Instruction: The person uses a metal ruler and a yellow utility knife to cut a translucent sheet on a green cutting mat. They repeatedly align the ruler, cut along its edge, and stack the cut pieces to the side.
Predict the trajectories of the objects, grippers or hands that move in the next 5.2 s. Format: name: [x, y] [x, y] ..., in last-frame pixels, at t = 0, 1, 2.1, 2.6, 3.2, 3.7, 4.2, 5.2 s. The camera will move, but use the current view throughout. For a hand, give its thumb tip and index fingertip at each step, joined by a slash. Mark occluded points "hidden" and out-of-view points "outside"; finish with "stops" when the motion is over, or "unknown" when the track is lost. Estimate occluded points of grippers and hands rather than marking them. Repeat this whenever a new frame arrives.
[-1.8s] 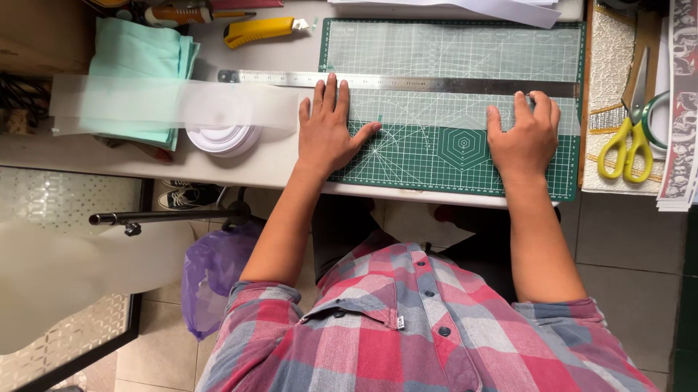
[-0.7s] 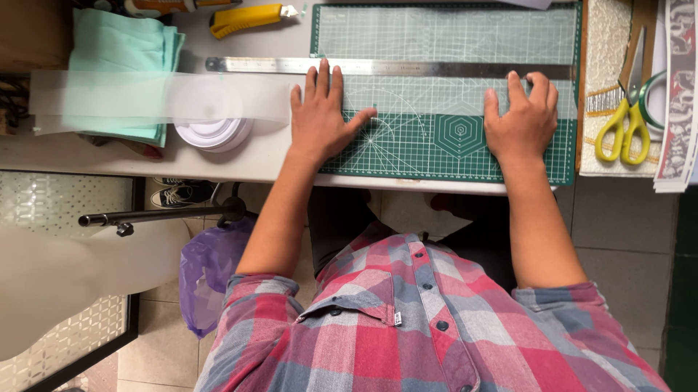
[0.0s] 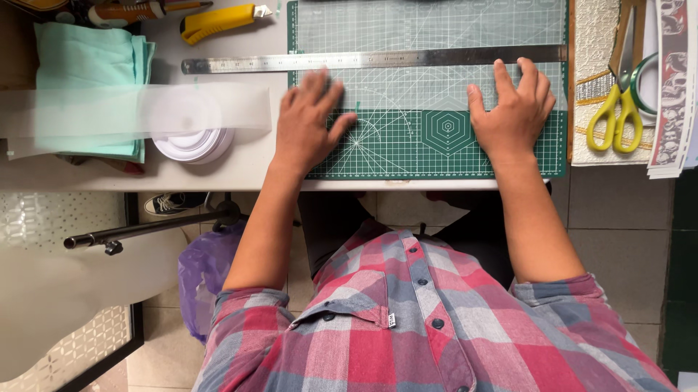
yellow utility knife: [222, 20] [222, 20] [222, 20] [222, 20] [222, 20] [222, 20] [222, 20] outside
left hand: [354, 116]/[336, 81] [339, 101]/[302, 62] [346, 103]/[306, 59] [347, 104]/[307, 60] [347, 107]/[307, 62] [350, 108]/[309, 63] [394, 95]/[366, 53] [252, 9]/outside
right hand: [475, 93]/[498, 69] [467, 91]/[499, 63] [471, 92]/[503, 53] [470, 92]/[502, 53] [471, 93]/[503, 56] [471, 95]/[504, 58] [472, 95]/[502, 59] [469, 54]/[477, 58]

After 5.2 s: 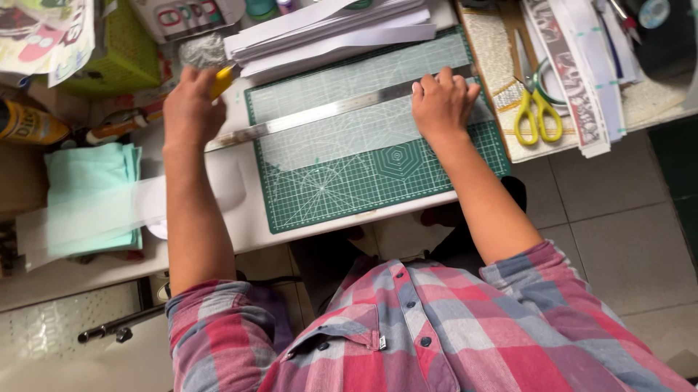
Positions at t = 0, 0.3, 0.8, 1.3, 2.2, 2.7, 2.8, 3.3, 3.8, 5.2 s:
yellow utility knife: [216, 85] [374, 55] [432, 61] [437, 60] [394, 67] [348, 78] [348, 77] [355, 74] [356, 75] [317, 84]
left hand: [221, 94]/[219, 68] [372, 72]/[375, 39] [431, 72]/[443, 53] [430, 69]/[446, 51] [386, 76]/[404, 58] [338, 90]/[357, 71] [340, 89]/[357, 69] [343, 87]/[363, 69] [349, 87]/[366, 67] [310, 96]/[328, 75]
right hand: [415, 85]/[423, 87] [418, 87]/[430, 86] [401, 97]/[426, 85] [401, 97]/[424, 83] [409, 88]/[435, 84] [413, 86]/[440, 83] [415, 81]/[444, 75] [385, 97]/[386, 89] [368, 115]/[374, 94] [322, 128]/[346, 105]

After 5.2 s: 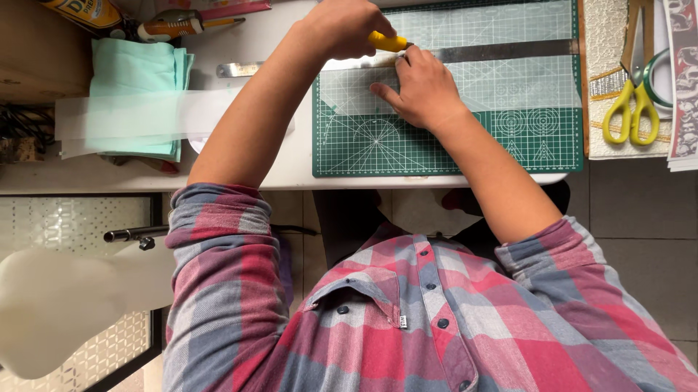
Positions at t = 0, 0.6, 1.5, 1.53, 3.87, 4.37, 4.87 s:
yellow utility knife: [382, 40] [348, 42] [336, 44] [335, 44] [247, 38] stops
translucent strip: hidden hidden hidden hidden hidden [353, 60] [181, 83]
left hand: [370, 52]/[393, 33] [339, 53]/[361, 38] [330, 52]/[349, 37] [327, 52]/[347, 36] unknown
right hand: [373, 89]/[402, 71] [370, 102]/[393, 64] [337, 102]/[364, 62] [337, 102]/[364, 63] [474, 81]/[527, 47] [400, 47]/[412, 36] [288, 61]/[268, 70]

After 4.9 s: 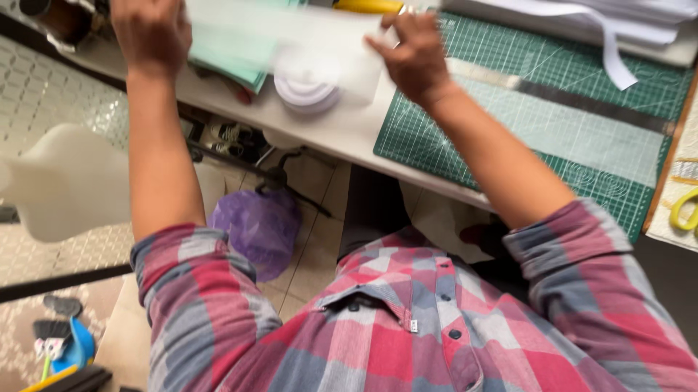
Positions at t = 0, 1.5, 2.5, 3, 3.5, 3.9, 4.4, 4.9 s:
metal ruler: [496, 78] [496, 78] [496, 78] [496, 78] [496, 78] [496, 78] [498, 51] [496, 52]
translucent sheet: [542, 125] [542, 125] [542, 125] [542, 125] [542, 125] [529, 122] [533, 94] [526, 93]
translucent strip: [286, 26] [256, 55] stops
white paper strip: [534, 8] [554, 17] [521, 14] [545, 11] [597, 7] stops
left hand: [169, 14]/[175, 17] [534, 13]/[541, 7] unknown
right hand: [389, 43]/[367, 45] [575, 65]/[597, 49] unknown

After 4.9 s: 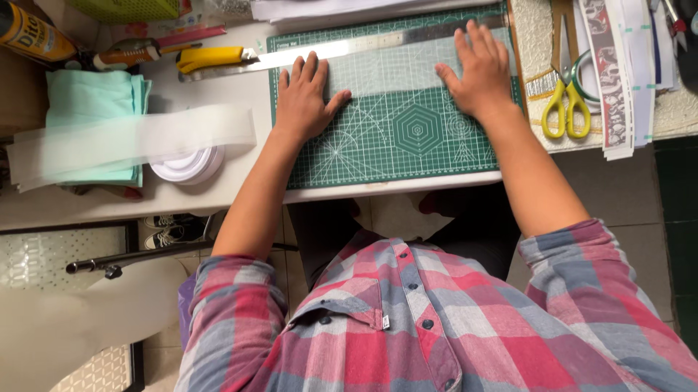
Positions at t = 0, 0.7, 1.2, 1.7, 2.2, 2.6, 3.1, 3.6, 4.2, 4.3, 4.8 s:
metal ruler: [347, 46] [349, 77] [351, 84] stops
left hand: [349, 94]/[323, 60] [342, 100]/[324, 90] [336, 112]/[323, 99] [335, 111]/[322, 96] [341, 111]/[319, 83] [336, 105]/[312, 74] [330, 106]/[313, 82] [327, 109]/[311, 90] [320, 109]/[283, 82] stops
right hand: [436, 64]/[459, 30] [438, 80]/[454, 69] [441, 86]/[456, 78] [441, 87]/[456, 80] [434, 89]/[456, 70] [428, 92]/[450, 73] [431, 89]/[454, 68] [436, 88]/[458, 61] stops

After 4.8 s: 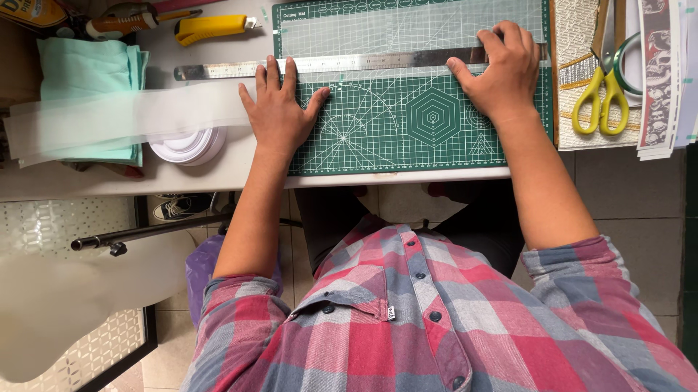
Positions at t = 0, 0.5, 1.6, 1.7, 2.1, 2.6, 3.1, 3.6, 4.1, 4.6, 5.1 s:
yellow utility knife: [215, 26] [215, 26] [215, 26] [215, 26] [215, 26] [226, 28] [471, 7] [518, 25] [516, 23] [465, 27] [423, 31]
left hand: [326, 91]/[288, 61] [326, 93]/[288, 65] [325, 91]/[289, 66] [324, 92]/[289, 66] [330, 86]/[309, 75] [222, 26]/[232, 10] [446, 27]/outside [490, 35]/[517, 13] [494, 32]/[516, 17] [444, 37]/[470, 20] [403, 43]/[428, 27]
right hand: [455, 66]/[481, 42] [456, 63]/[481, 42] [469, 54]/[481, 53] [467, 54]/[479, 53] [458, 58]/[480, 55] [452, 50]/[480, 51] [464, 56]/[482, 54] [465, 59]/[492, 55] [464, 57]/[492, 53] [461, 57]/[493, 55] [463, 54]/[478, 57]

